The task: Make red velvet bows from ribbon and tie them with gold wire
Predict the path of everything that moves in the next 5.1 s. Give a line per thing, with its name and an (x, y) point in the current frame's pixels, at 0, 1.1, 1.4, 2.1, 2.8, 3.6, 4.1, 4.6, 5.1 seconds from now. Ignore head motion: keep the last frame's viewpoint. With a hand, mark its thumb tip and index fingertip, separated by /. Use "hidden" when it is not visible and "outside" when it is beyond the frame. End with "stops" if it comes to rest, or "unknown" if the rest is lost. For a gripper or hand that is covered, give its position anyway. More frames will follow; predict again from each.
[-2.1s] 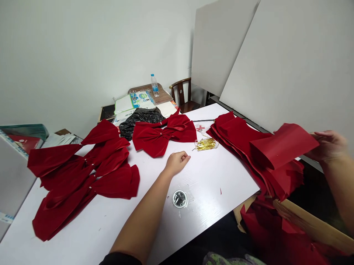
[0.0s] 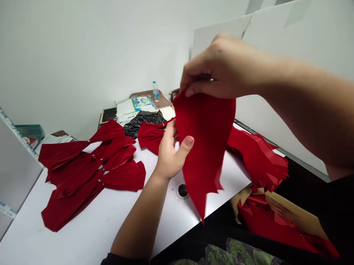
long red velvet ribbon strip with notched ends: (204, 140) (172, 151) (172, 151) (175, 129) (150, 155) (161, 182) (159, 176) (157, 173) (158, 173)
left hand: (191, 134)/(187, 118) (155, 122)/(154, 124) (159, 123)/(155, 124) (167, 86)/(157, 91) (88, 133)/(79, 138) (124, 183)/(117, 189) (113, 186)/(105, 188) (109, 185)/(101, 190) (111, 186)/(102, 192)
right hand: (188, 92)/(182, 94) (175, 124)/(178, 121) (178, 125)/(180, 123) (195, 111)/(184, 93) (196, 157)/(196, 156) (196, 159)/(194, 154) (196, 149)/(196, 144) (197, 146)/(197, 145) (198, 145)/(197, 144)

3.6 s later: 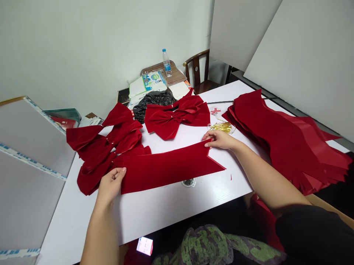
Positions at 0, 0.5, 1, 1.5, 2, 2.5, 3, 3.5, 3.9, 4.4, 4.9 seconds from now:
long red velvet ribbon strip with notched ends: (166, 166) (164, 161) (162, 158) (162, 158) (162, 158) (161, 159) (166, 163) (168, 168) (164, 168) (164, 171) (171, 259)
left hand: (128, 168)/(126, 171) (117, 171)/(114, 170) (113, 170)/(110, 172) (115, 171)/(111, 173) (116, 171)/(112, 173) (112, 169)/(106, 173) (149, 148)/(150, 152) (157, 150)/(157, 153) (151, 152)/(149, 156) (147, 170)/(106, 193) (139, 171)/(166, 151)
right hand: (204, 147)/(203, 141) (204, 137)/(205, 130) (205, 134)/(206, 131) (206, 132)/(207, 130) (206, 133)/(206, 130) (206, 132)/(206, 130) (163, 157)/(156, 143) (161, 150)/(165, 151) (160, 150)/(170, 148) (184, 138)/(193, 147) (190, 206)/(194, 203)

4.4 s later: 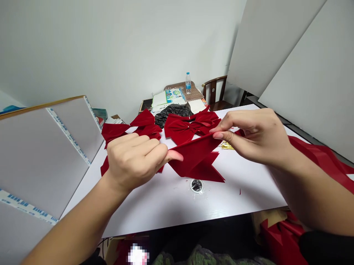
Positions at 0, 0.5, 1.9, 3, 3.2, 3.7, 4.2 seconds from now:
long red velvet ribbon strip with notched ends: (194, 153) (206, 187) (198, 172) (186, 168) (188, 167) (190, 164) (190, 164)
left hand: (181, 152)/(152, 161) (184, 145)/(194, 143) (175, 150)/(169, 152) (165, 178)/(166, 177) (175, 184)/(176, 180) (174, 180)/(174, 176) (174, 179)/(173, 178)
right hand: (211, 133)/(216, 140) (220, 159)/(221, 161) (241, 176)/(245, 163) (207, 163)/(207, 161) (203, 178)/(202, 173) (205, 173)/(206, 170) (206, 172)/(207, 170)

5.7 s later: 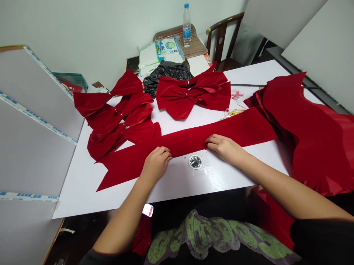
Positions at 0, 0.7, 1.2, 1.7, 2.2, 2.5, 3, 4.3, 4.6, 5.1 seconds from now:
long red velvet ribbon strip with notched ends: (188, 141) (188, 142) (189, 143) (188, 144) (188, 145) (188, 146) (188, 147) (189, 148) stops
right hand: (208, 147)/(207, 150) (207, 146)/(212, 150) (208, 147)/(216, 148) (206, 145)/(207, 148) (207, 146)/(207, 149) (208, 146)/(210, 150) (208, 146)/(213, 150) (208, 146)/(208, 148) (209, 147)/(213, 149) (208, 145)/(204, 144)

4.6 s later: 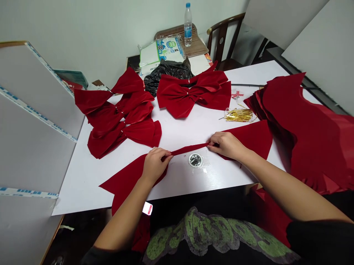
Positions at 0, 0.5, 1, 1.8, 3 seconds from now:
left hand: (171, 155)/(171, 157) (170, 154)/(172, 152) (192, 154)/(191, 148) (191, 147)/(192, 148) (187, 146)/(186, 150)
right hand: (209, 145)/(212, 148) (208, 144)/(204, 142) (207, 144)/(205, 145) (195, 152)/(193, 145) (191, 145)/(191, 145)

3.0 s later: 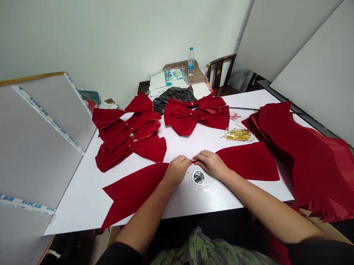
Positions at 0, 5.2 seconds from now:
long red velvet ribbon strip with notched ends: (193, 161) (188, 148)
red velvet bow: (191, 115) (205, 107)
left hand: (191, 163)/(190, 166) (174, 128)/(178, 130)
right hand: (195, 162)/(195, 161) (208, 106)/(207, 110)

